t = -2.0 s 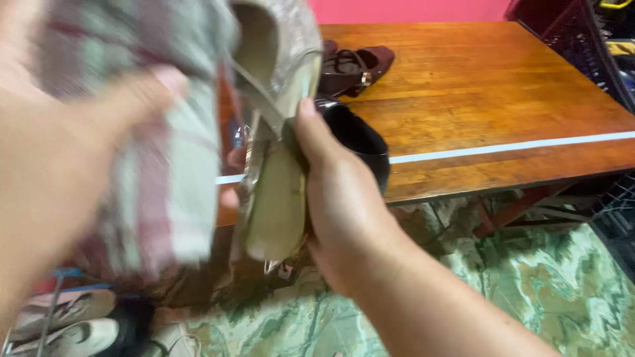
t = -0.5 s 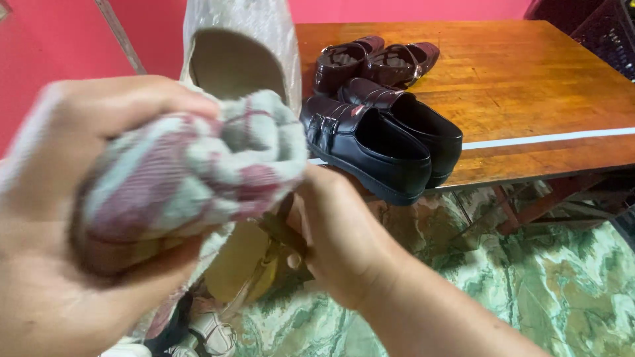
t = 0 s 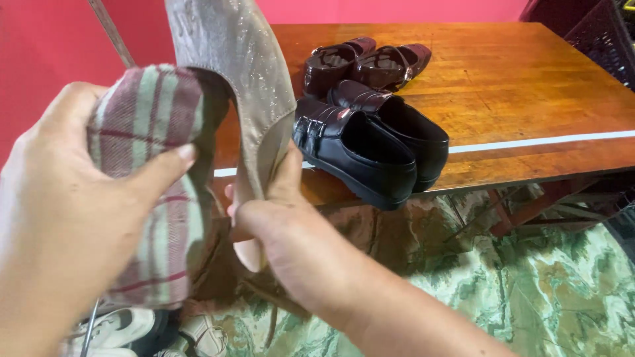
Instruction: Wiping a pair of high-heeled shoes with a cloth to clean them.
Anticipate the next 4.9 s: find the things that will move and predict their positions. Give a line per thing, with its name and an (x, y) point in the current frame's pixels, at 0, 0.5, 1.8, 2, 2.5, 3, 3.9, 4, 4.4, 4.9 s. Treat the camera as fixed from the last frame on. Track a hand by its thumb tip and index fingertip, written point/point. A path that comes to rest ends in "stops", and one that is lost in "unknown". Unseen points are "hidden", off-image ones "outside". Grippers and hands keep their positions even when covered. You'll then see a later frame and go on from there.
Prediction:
grey and maroon plaid cloth: (164, 188) (171, 188) (207, 219) (212, 240) (212, 212) (204, 234) (161, 250) (161, 211) (161, 204) (169, 207)
beige pointed slingback high heel: (253, 124) (240, 144) (268, 153) (263, 174) (257, 185) (262, 184) (270, 203) (277, 219) (243, 252) (251, 254)
left hand: (179, 151)/(148, 115) (182, 136)/(123, 99) (225, 219)/(210, 170) (223, 211)/(203, 163) (223, 213)/(205, 159) (213, 222)/(193, 173) (171, 242)/(128, 171) (184, 232)/(155, 150) (186, 223)/(124, 132) (188, 232)/(165, 172)
right hand: (242, 218)/(259, 128) (235, 206)/(260, 123) (286, 168)/(250, 158) (274, 189)/(239, 188) (259, 199)/(246, 172) (266, 203)/(247, 182) (265, 269)/(286, 166) (260, 274)/(283, 193) (257, 316)/(271, 220) (266, 300)/(268, 214)

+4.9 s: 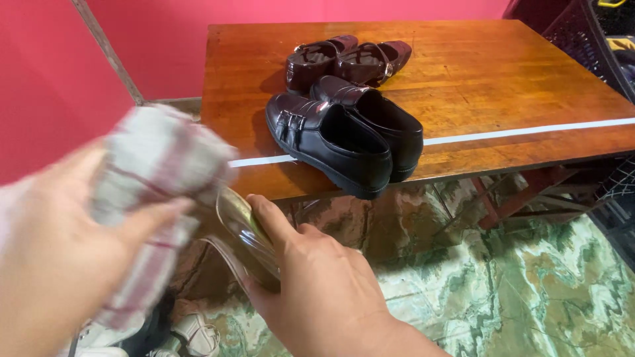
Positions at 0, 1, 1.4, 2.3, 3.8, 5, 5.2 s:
grey and maroon plaid cloth: (157, 193) (206, 176) (179, 180) (134, 182) (128, 187) (96, 140) (130, 159)
beige pointed slingback high heel: (238, 238) (240, 250) (237, 239) (225, 234) (224, 236) (249, 214) (262, 211)
left hand: (176, 218)/(153, 159) (198, 210)/(182, 146) (204, 206)/(165, 163) (156, 200)/(128, 157) (146, 213)/(117, 161) (123, 158)/(98, 110) (162, 182)/(145, 134)
right hand: (254, 282)/(255, 199) (245, 293)/(259, 196) (249, 292)/(264, 199) (239, 290)/(261, 203) (245, 292)/(258, 201) (283, 204)/(244, 228) (284, 197)/(244, 220)

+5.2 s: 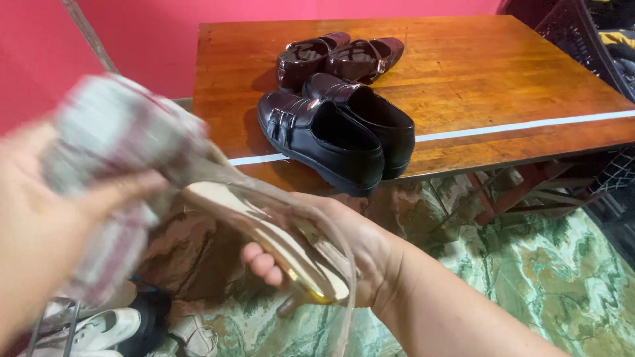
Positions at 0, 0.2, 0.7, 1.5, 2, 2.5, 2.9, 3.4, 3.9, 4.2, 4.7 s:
grey and maroon plaid cloth: (119, 164) (85, 159) (69, 168) (116, 192) (95, 192) (58, 189) (56, 194) (46, 160) (58, 161) (32, 189) (67, 155)
beige pointed slingback high heel: (253, 213) (242, 216) (241, 229) (255, 232) (241, 234) (231, 241) (225, 248) (216, 247) (206, 235) (202, 216) (194, 217)
left hand: (153, 186)/(134, 137) (119, 180)/(69, 119) (99, 184)/(49, 128) (117, 245)/(93, 176) (99, 231)/(60, 164) (101, 201)/(103, 173) (91, 211)/(100, 179) (93, 189)/(97, 150) (87, 177)/(107, 184) (104, 180)/(94, 146) (103, 168)/(72, 99)
right hand: (274, 198)/(235, 222) (272, 208)/(235, 237) (270, 219)/(231, 252) (282, 218)/(243, 245) (272, 224)/(241, 246) (270, 256)/(247, 215) (248, 269)/(235, 212) (240, 278)/(236, 214) (251, 248)/(232, 186) (239, 293)/(239, 193) (248, 311)/(230, 193)

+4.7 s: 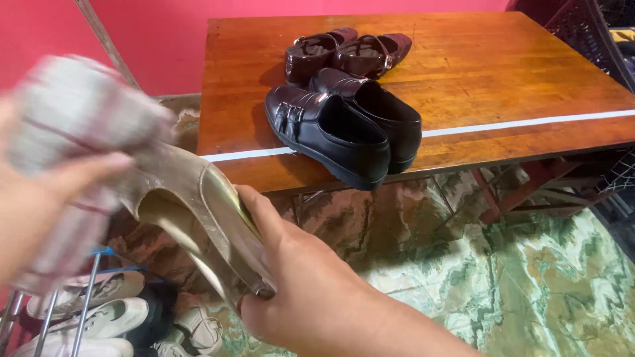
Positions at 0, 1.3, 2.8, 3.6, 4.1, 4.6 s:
grey and maroon plaid cloth: (81, 149) (117, 191) (261, 264) (205, 252) (199, 230) (160, 243)
beige pointed slingback high heel: (203, 213) (223, 205) (275, 138) (279, 143) (265, 152) (227, 195)
left hand: (115, 163)/(88, 94) (136, 230)/(102, 147) (214, 329)/(237, 222) (167, 321)/(168, 233) (202, 270)/(175, 230) (160, 191)/(139, 263)
right hand: (255, 307)/(239, 191) (274, 220)/(223, 193) (294, 189)/(280, 135) (293, 190)/(279, 127) (281, 181)/(257, 137) (240, 235)/(229, 177)

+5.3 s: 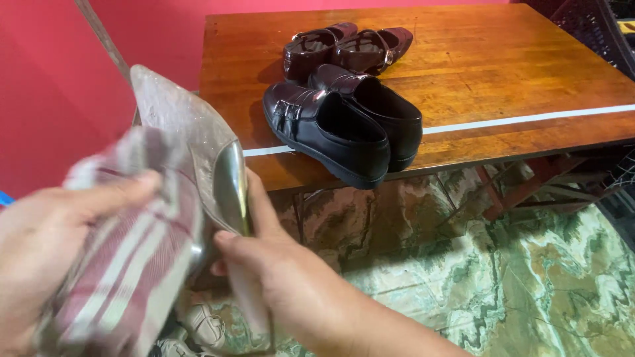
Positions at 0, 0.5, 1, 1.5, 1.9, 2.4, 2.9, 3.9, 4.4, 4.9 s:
grey and maroon plaid cloth: (134, 243) (115, 263) (90, 239) (159, 231) (136, 219) (200, 283) (139, 214) (83, 200) (86, 195) (99, 178)
beige pointed slingback high heel: (210, 183) (185, 184) (169, 184) (200, 161) (189, 157) (184, 164) (159, 182) (166, 235) (167, 229) (178, 221)
left hand: (140, 184)/(173, 207) (147, 225)/(157, 251) (128, 194)/(140, 200) (155, 256)/(138, 217) (107, 275)/(121, 206) (129, 302)/(176, 253) (79, 260)/(116, 199) (113, 193)/(104, 156) (123, 171)/(117, 146) (126, 152)/(98, 138)
right hand: (227, 241)/(231, 167) (219, 248)/(204, 170) (192, 235)/(184, 169) (214, 175)/(190, 147) (206, 166)/(179, 150) (203, 195)/(198, 156) (184, 225)/(181, 169) (205, 300)/(202, 228) (205, 283)/(195, 216) (221, 270)/(210, 204)

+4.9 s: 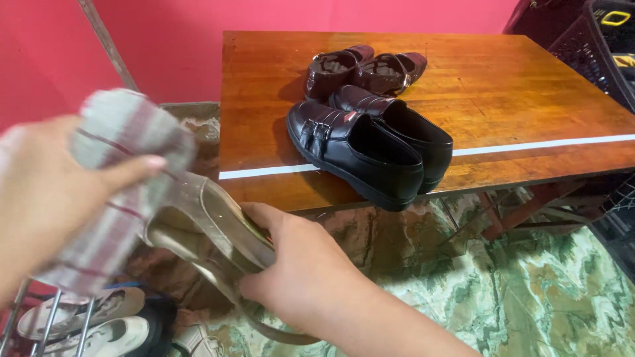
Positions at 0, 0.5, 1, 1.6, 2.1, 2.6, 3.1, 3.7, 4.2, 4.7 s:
grey and maroon plaid cloth: (119, 188) (133, 189) (83, 194) (71, 197) (87, 205) (89, 202) (106, 205) (150, 214) (127, 211) (104, 208)
beige pointed slingback high heel: (206, 238) (219, 235) (205, 236) (205, 234) (208, 235) (205, 233) (210, 232) (229, 239) (236, 227) (243, 240)
left hand: (150, 163)/(120, 147) (173, 155)/(151, 158) (115, 160)/(102, 145) (107, 167)/(96, 143) (122, 173)/(102, 144) (130, 179)/(112, 137) (140, 182)/(111, 154) (187, 210)/(156, 187) (162, 202)/(152, 173) (142, 200)/(131, 166)
right hand: (253, 290)/(235, 220) (256, 283)/(234, 215) (244, 290)/(232, 222) (256, 287)/(239, 216) (250, 287)/(236, 220) (253, 284)/(237, 223) (260, 270)/(230, 231) (258, 271)/(236, 231) (261, 244)/(247, 195) (280, 246)/(240, 202)

